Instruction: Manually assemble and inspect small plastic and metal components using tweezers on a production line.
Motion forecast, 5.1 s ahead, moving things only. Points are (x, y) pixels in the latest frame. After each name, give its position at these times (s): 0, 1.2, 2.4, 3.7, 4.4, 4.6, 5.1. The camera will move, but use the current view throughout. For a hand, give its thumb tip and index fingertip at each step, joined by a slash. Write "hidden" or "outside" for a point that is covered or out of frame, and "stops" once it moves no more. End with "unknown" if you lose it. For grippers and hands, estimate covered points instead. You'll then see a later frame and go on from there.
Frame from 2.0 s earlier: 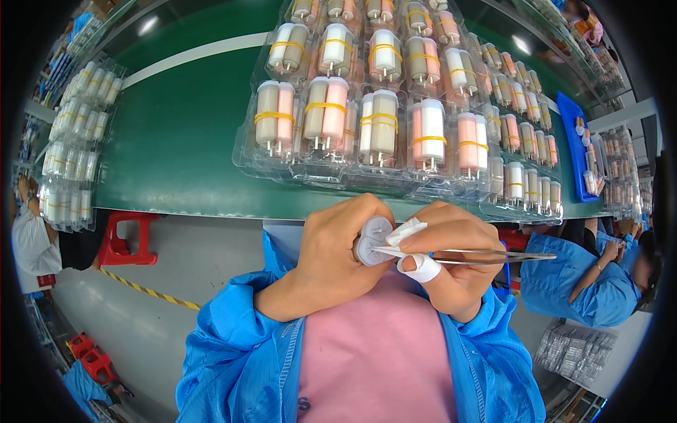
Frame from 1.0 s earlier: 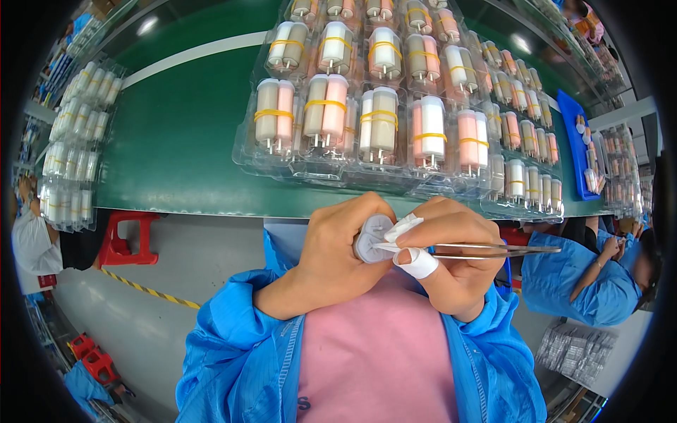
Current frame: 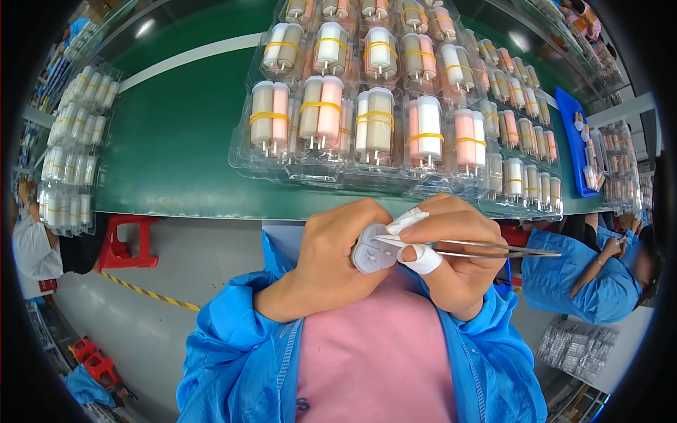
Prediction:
right hand: (396, 250)/(405, 233) (400, 247)/(408, 231) (414, 245)/(425, 222) (395, 262)/(408, 245) (400, 259)/(409, 242) stops

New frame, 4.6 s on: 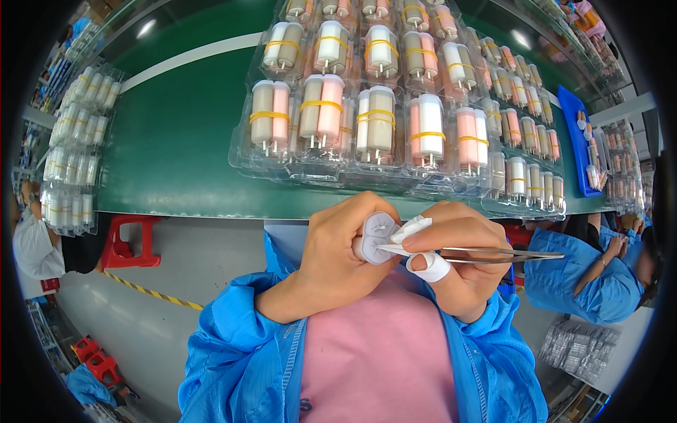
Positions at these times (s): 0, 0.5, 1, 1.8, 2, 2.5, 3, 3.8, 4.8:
metal tweezers with white tips: (471, 254) (472, 251) (472, 251) (472, 254) (472, 253) (471, 250) (472, 247) (465, 278) (477, 249)

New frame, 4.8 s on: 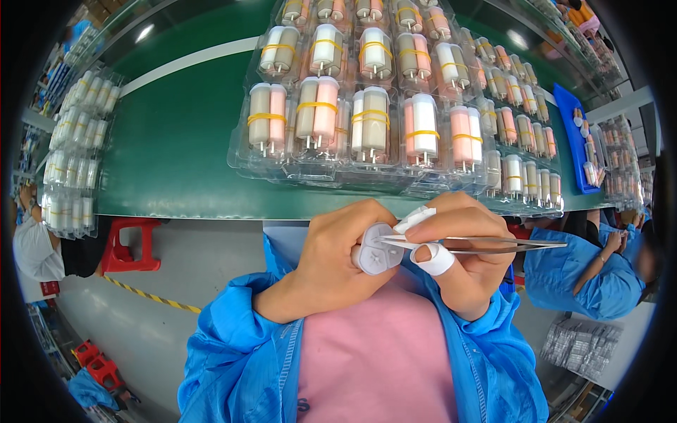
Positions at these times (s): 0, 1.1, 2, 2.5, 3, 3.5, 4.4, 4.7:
metal tweezers with white tips: (472, 244) (473, 246) (489, 246) (491, 239) (479, 263) (477, 257) (475, 251) (470, 248)
rubber-banded bundle of three tubes: (378, 249) (379, 251) (378, 252) (371, 254) (378, 263) (381, 264) (378, 262) (376, 260)
left hand: (398, 253)/(393, 234) (400, 258)/(394, 238) (400, 256)/(393, 239) (407, 268)/(397, 252) (409, 275)/(402, 257) (409, 275)/(403, 256) (407, 272)/(400, 253) (403, 269)/(395, 250)
right hand: (408, 253)/(412, 230) (410, 251)/(413, 234) (417, 247)/(425, 228) (431, 245)/(441, 223) (408, 270)/(417, 250) (406, 264)/(412, 247) (408, 257)/(410, 242) (405, 255)/(407, 243)

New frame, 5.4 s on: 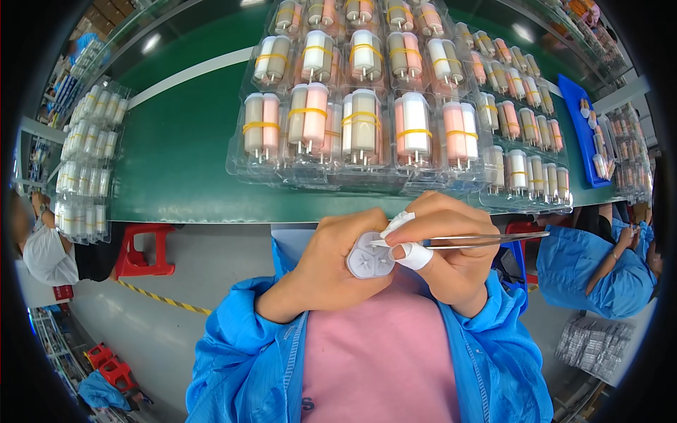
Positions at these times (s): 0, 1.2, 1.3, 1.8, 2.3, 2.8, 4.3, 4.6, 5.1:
metal tweezers with white tips: (460, 241) (463, 242) (464, 241) (466, 244) (468, 263) (510, 267) (528, 298) (520, 280) (504, 260)
rubber-banded bundle of three tubes: (370, 256) (373, 256) (374, 257) (376, 258) (377, 255) (394, 243) (389, 243) (381, 231) (372, 213)
left hand: (393, 266)/(387, 245) (396, 268)/(392, 247) (398, 268)/(394, 249) (401, 269)/(394, 249) (399, 266)/(393, 245) (412, 253)/(409, 234) (440, 291)/(426, 258) (434, 286)/(426, 247) (420, 255)/(412, 203)
right hand: (393, 250)/(394, 238) (398, 249)/(401, 238) (400, 247)/(403, 236) (401, 250)/(405, 239) (398, 257)/(401, 244) (446, 272)/(456, 241) (507, 321)/(510, 232) (493, 300)/(495, 217) (478, 270)/(472, 208)

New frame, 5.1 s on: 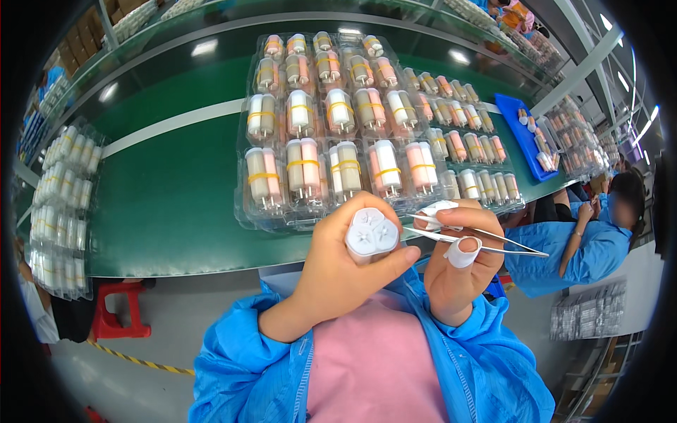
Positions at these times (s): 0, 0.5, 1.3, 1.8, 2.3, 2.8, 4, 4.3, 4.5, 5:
metal tweezers with white tips: (476, 238) (472, 211) (464, 203) (523, 195) (538, 219) (538, 231) (510, 182) (467, 210) (449, 225) (438, 234)
rubber-banded bundle of three tubes: (371, 235) (385, 237) (379, 240) (326, 216) (334, 27) (334, 54) (351, 44) stops
rubber-banded bundle of three tubes: (372, 45) (372, 45) (372, 45) (372, 45) (372, 45) (372, 45) (312, 208) (349, 257) (356, 261) (360, 263)
left hand: (414, 257)/(400, 222) (379, 247)/(393, 203) (375, 240)/(388, 201) (344, 215)/(330, 173) (354, 52)/(331, 18) (353, 45)/(334, 39) (374, 226)/(345, 202) (385, 264)/(371, 251) stops
right hand: (461, 248)/(446, 213) (468, 213)/(445, 190) (453, 208)/(431, 182) (523, 191)/(502, 183) (541, 215)/(529, 207) (537, 225)/(528, 218) (497, 180)/(496, 168) (439, 215)/(438, 207) (417, 237)/(415, 226) (394, 254)/(390, 243)

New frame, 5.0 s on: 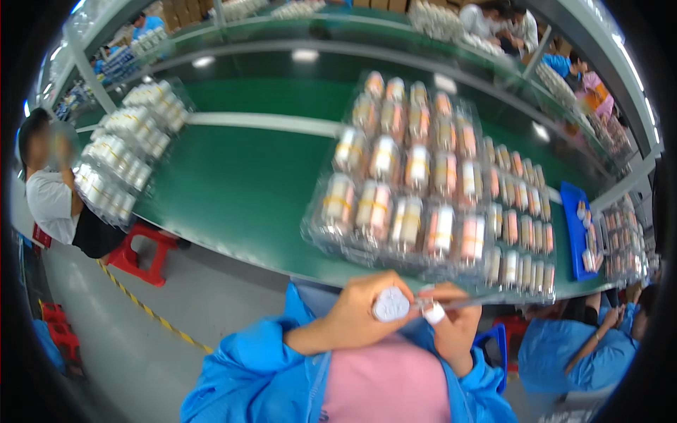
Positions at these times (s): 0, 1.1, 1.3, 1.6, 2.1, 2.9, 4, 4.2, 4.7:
metal tweezers with white tips: (465, 302) (450, 312) (448, 313) (451, 310) (448, 317) (453, 316) (449, 322) stops
left hand: (415, 313)/(407, 300) (400, 304)/(399, 293) (400, 305)/(399, 293) (401, 304)/(398, 294) (396, 304)/(394, 296) (394, 303)/(394, 295) (405, 317)/(401, 297) stops
right hand: (422, 308)/(422, 297) (401, 314)/(409, 299) (400, 313)/(408, 298) (404, 310)/(412, 296) (401, 311)/(404, 298) (401, 314)/(404, 301) (399, 321)/(407, 309) stops

